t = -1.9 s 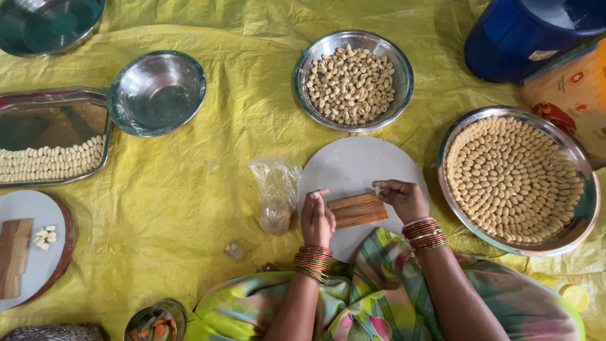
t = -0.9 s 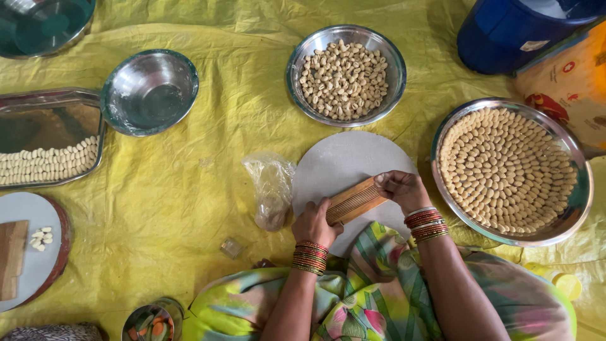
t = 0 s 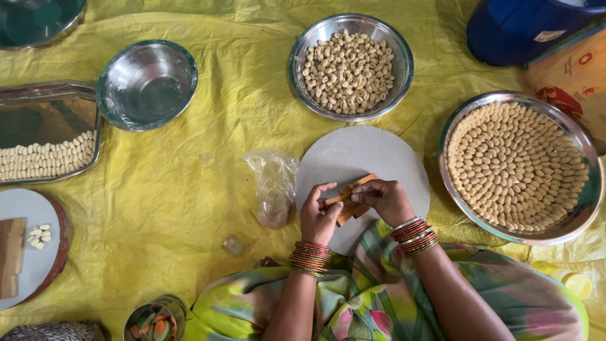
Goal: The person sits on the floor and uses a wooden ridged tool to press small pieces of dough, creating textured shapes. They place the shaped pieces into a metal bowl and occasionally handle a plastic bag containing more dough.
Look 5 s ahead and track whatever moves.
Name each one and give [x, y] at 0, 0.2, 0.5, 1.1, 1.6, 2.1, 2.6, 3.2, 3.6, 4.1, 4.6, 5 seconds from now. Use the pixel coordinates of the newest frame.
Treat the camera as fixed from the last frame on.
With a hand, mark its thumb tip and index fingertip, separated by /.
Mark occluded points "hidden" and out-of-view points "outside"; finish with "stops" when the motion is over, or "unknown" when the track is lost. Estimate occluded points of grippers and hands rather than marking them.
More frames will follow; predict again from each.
lump of dough: hidden hidden hidden hidden hidden hidden hidden hidden [345, 225] [344, 222] [344, 219] [333, 217]
small dough piece: [362, 193] [357, 197] [360, 194] [366, 190] [373, 188] [374, 183] hidden hidden hidden hidden hidden hidden
left hand: [340, 203]/[334, 185] [341, 202]/[339, 187] [340, 202]/[338, 187] [338, 202]/[337, 188] [331, 199]/[327, 194] [322, 207]/[310, 200] [330, 206]/[338, 195] [327, 194]/[323, 177] [337, 198]/[346, 189] [347, 199]/[348, 184] [350, 204]/[356, 197] [323, 191]/[335, 210]
right hand: [356, 197]/[356, 193] [358, 197]/[359, 191] [361, 195]/[363, 190] [373, 189]/[370, 185] [380, 186]/[378, 185] [376, 188]/[384, 182] [385, 186]/[379, 183] [343, 222]/[335, 199] [347, 218]/[342, 213] [354, 210]/[347, 203] [367, 190]/[365, 185] [384, 174]/[380, 165]

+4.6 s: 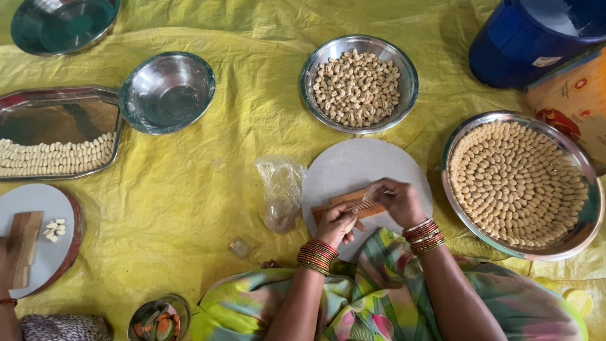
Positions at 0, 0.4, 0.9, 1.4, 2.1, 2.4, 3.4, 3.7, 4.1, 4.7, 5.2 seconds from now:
small dough piece: hidden [387, 178] [380, 186] hidden hidden hidden [363, 201] [369, 199] [374, 197] hidden hidden
left hand: [356, 208]/[362, 203] [330, 195]/[340, 214] [331, 220]/[317, 198] [336, 230]/[322, 208] [337, 205]/[331, 214] [336, 206]/[331, 215] [338, 206]/[331, 215] [338, 206]/[333, 213] [337, 208]/[333, 214] [326, 211]/[319, 209] [333, 207]/[335, 202]
right hand: [372, 196]/[370, 192] [390, 182]/[385, 173] [384, 186]/[380, 183] [370, 196]/[367, 195] [357, 203]/[354, 198] [350, 210]/[349, 205] [369, 200]/[368, 196] [375, 198]/[375, 195] [383, 196]/[383, 196] [377, 194]/[385, 185] [362, 222]/[352, 225]

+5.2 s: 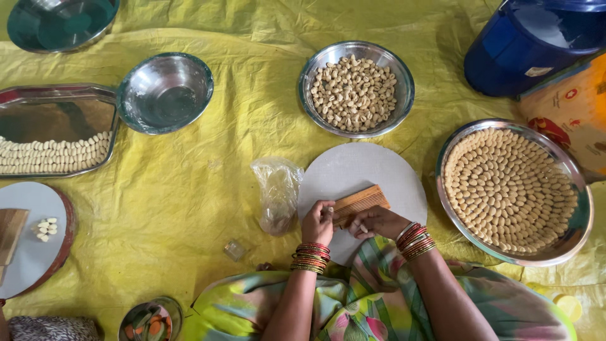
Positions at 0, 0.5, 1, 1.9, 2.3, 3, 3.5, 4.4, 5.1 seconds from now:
small dough piece: hidden hidden hidden hidden [382, 181] [374, 188] [378, 189] [372, 193] [366, 197]
left hand: [331, 209]/[333, 204] [333, 201]/[340, 205] [335, 199]/[344, 194] [350, 213]/[345, 192] [344, 207]/[346, 191] [340, 207]/[328, 196] [333, 233]/[322, 212] [338, 207]/[335, 203] [336, 205]/[333, 200]
right hand: [360, 225]/[350, 228] [377, 186]/[368, 170] [346, 223]/[342, 214] [355, 208]/[356, 198] [382, 181]/[386, 174] [374, 187]/[380, 186] [383, 182]/[379, 185] [379, 191]/[378, 190] [371, 197]/[367, 190]

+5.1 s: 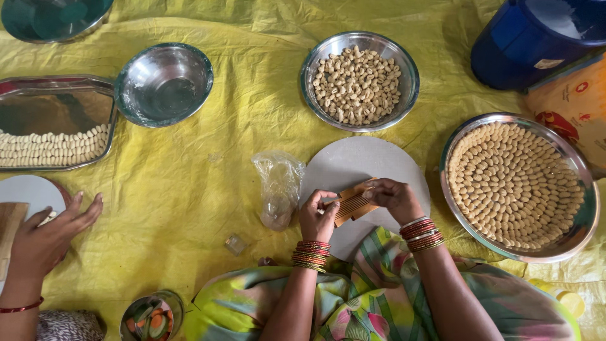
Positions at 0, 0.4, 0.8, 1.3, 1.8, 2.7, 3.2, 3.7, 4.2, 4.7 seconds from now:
small dough piece: [367, 193] [364, 196] [360, 198] [366, 196] [371, 193] [383, 187] [378, 189] [374, 176] [370, 163] hidden
left hand: [337, 202]/[333, 197] [337, 203]/[333, 198] [336, 203]/[333, 199] [337, 203]/[333, 199] [336, 203]/[333, 199] [326, 200]/[319, 197] [327, 203]/[317, 195] [329, 199]/[325, 196] [321, 196]/[320, 191] [321, 190]/[327, 179]
right hand: [372, 194]/[368, 187] [359, 203]/[360, 198] [363, 200]/[364, 196] [369, 197]/[370, 193] [376, 192]/[376, 191] [391, 190]/[384, 187] [372, 191]/[379, 178] [376, 195]/[372, 189] [398, 176]/[385, 166] [337, 227]/[333, 206]

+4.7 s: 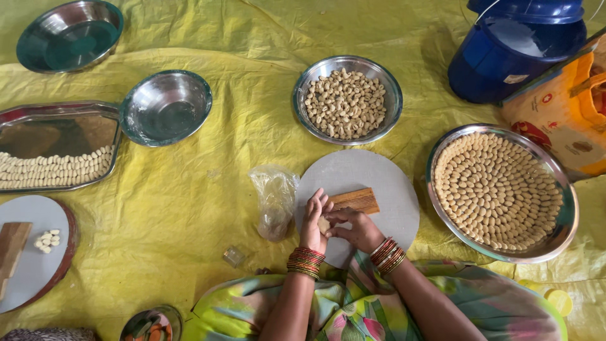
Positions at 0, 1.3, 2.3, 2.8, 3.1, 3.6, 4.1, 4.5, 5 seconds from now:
lump of dough: [324, 224] [339, 219] hidden hidden hidden hidden hidden hidden hidden
left hand: [314, 200]/[320, 190] [338, 215]/[346, 214] [323, 220]/[332, 212] [326, 216]/[315, 210] [320, 229]/[306, 205] [328, 234]/[309, 215] [333, 216]/[316, 208] [326, 210]/[319, 221] [323, 211]/[316, 221]
right hand: [331, 235]/[326, 214] [345, 223]/[343, 210] [382, 186]/[380, 181] [380, 186]/[377, 186] [379, 185]/[373, 187] [379, 184]/[373, 192] [368, 197]/[366, 193] [344, 209]/[342, 203] [339, 215]/[338, 209]

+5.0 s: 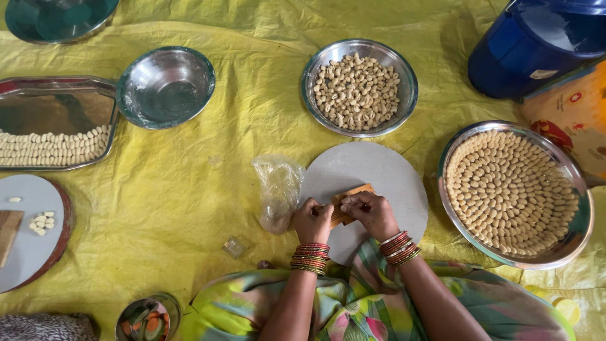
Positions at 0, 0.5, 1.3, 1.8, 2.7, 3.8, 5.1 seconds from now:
small dough piece: hidden [347, 206] [361, 198] [366, 196] [376, 192] hidden hidden
left hand: [329, 204]/[322, 215] [328, 204]/[319, 215] [327, 203]/[319, 216] [327, 203]/[318, 214] [320, 200]/[314, 208] [317, 214]/[304, 201] [335, 206]/[349, 204]
right hand: [346, 209]/[345, 203] [350, 208]/[350, 201] [365, 200]/[364, 195] [371, 196]/[372, 194] [381, 191]/[377, 190] [407, 134]/[409, 122] [365, 220]/[358, 213]

